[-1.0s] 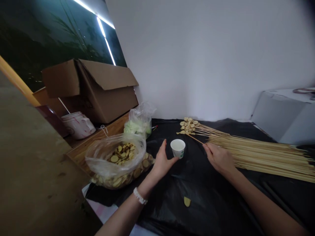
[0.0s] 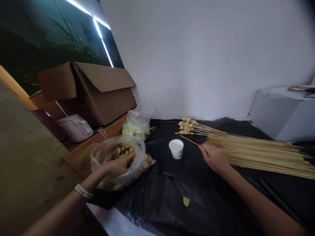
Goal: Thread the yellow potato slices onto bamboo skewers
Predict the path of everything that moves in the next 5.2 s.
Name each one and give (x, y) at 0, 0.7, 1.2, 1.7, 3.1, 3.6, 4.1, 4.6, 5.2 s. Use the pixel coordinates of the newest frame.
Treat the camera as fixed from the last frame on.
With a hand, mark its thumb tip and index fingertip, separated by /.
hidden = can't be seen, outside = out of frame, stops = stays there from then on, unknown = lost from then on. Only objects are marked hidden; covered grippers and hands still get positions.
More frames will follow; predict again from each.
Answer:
white paper cup: (176, 149) (176, 149) (181, 146) (184, 146) (185, 152) stops
bamboo skewer: (208, 150) (197, 152) (195, 153) (199, 155) (200, 154) (207, 151) (213, 148) (210, 150) (210, 151)
handful of potato slices: hidden hidden (128, 153) hidden (185, 149) stops
round yellow potato slice: hidden hidden hidden hidden (182, 183) (183, 182) (183, 152) (172, 135) (171, 136)
left hand: (132, 172)/(140, 155) (133, 164)/(139, 158) (131, 159)/(134, 151) unknown
right hand: (200, 148)/(202, 150) (192, 151)/(187, 142) (191, 153)/(187, 152) (195, 153)/(191, 153) (198, 150)/(197, 151) (204, 143)/(200, 140) (204, 143)/(204, 139) (198, 146)/(194, 142) (199, 147)/(193, 142)

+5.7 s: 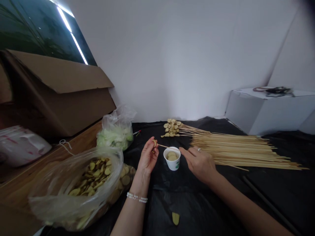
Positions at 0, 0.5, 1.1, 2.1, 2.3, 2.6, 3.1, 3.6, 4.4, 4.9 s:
bamboo skewer: (199, 156) (201, 157) (202, 159) (203, 161) (205, 161) (202, 162) (200, 161) stops
left hand: (155, 142)/(153, 138) (155, 143)/(153, 141) (156, 143)/(154, 141) (159, 143)/(157, 142) (160, 144)/(158, 142) (160, 144)/(158, 142) (157, 142)/(157, 139) (157, 142)/(156, 141) (160, 143)/(159, 142) (161, 143)/(161, 142)
right hand: (186, 154)/(180, 149) (188, 154)/(180, 149) (187, 155)/(181, 150) (188, 156)/(183, 157) (186, 156)/(183, 158) (186, 155)/(184, 158) (185, 155)/(182, 156) (186, 154)/(184, 157) stops

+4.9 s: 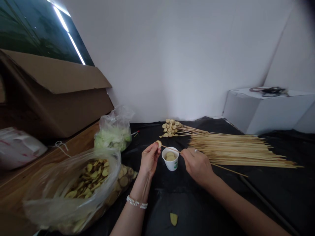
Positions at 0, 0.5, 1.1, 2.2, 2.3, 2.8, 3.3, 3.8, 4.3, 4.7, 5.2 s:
bamboo skewer: (199, 159) (199, 160) (198, 161) (199, 161) (199, 162) (200, 162) (197, 158) (198, 161) (199, 162) (197, 161) (193, 161)

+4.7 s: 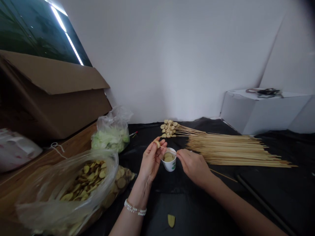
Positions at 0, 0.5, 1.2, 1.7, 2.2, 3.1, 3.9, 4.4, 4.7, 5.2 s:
bamboo skewer: (194, 162) (191, 162) (188, 163) (188, 160) (187, 163) (189, 163) (186, 162) stops
round yellow potato slice: (157, 144) (154, 144) (156, 145) (156, 145) (158, 146) (162, 147) (163, 147) (164, 148) (164, 147) (167, 149)
left hand: (158, 143)/(159, 138) (152, 142)/(155, 140) (155, 143)/(157, 142) (155, 142)/(157, 141) (158, 144)/(159, 142) (162, 146)/(165, 143) (162, 145)/(165, 143) (164, 146)/(167, 144) (163, 146)/(166, 144) (167, 147)/(170, 145)

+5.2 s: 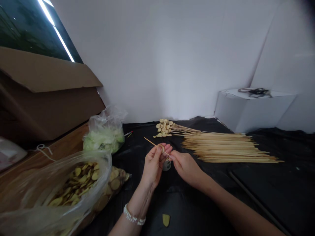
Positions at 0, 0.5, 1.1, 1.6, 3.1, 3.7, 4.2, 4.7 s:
bamboo skewer: (179, 161) (178, 162) (185, 158) (181, 163) (182, 157) stops
round yellow potato slice: (162, 149) (163, 149) (168, 145) (164, 151) stops
left hand: (162, 146)/(165, 144) (163, 147)/(166, 145) (162, 153)/(163, 149) (163, 164)/(166, 158) (142, 144)/(143, 143) (141, 144)/(141, 142) (141, 144)/(141, 143) (143, 144)/(144, 142)
right hand: (171, 156)/(170, 161) (172, 156)/(167, 158) (173, 152)/(172, 151) (170, 157)/(167, 156) (174, 155)/(169, 154) (173, 156)/(170, 157) stops

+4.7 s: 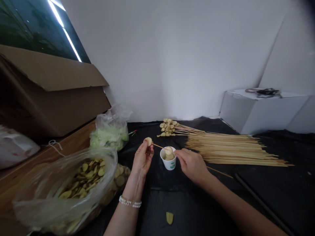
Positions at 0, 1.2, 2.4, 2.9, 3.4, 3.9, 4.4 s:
bamboo skewer: (188, 159) (191, 158) (193, 165) (192, 159) (191, 159) (191, 160) (192, 162)
right hand: (178, 155)/(174, 156) (179, 155)/(179, 159) stops

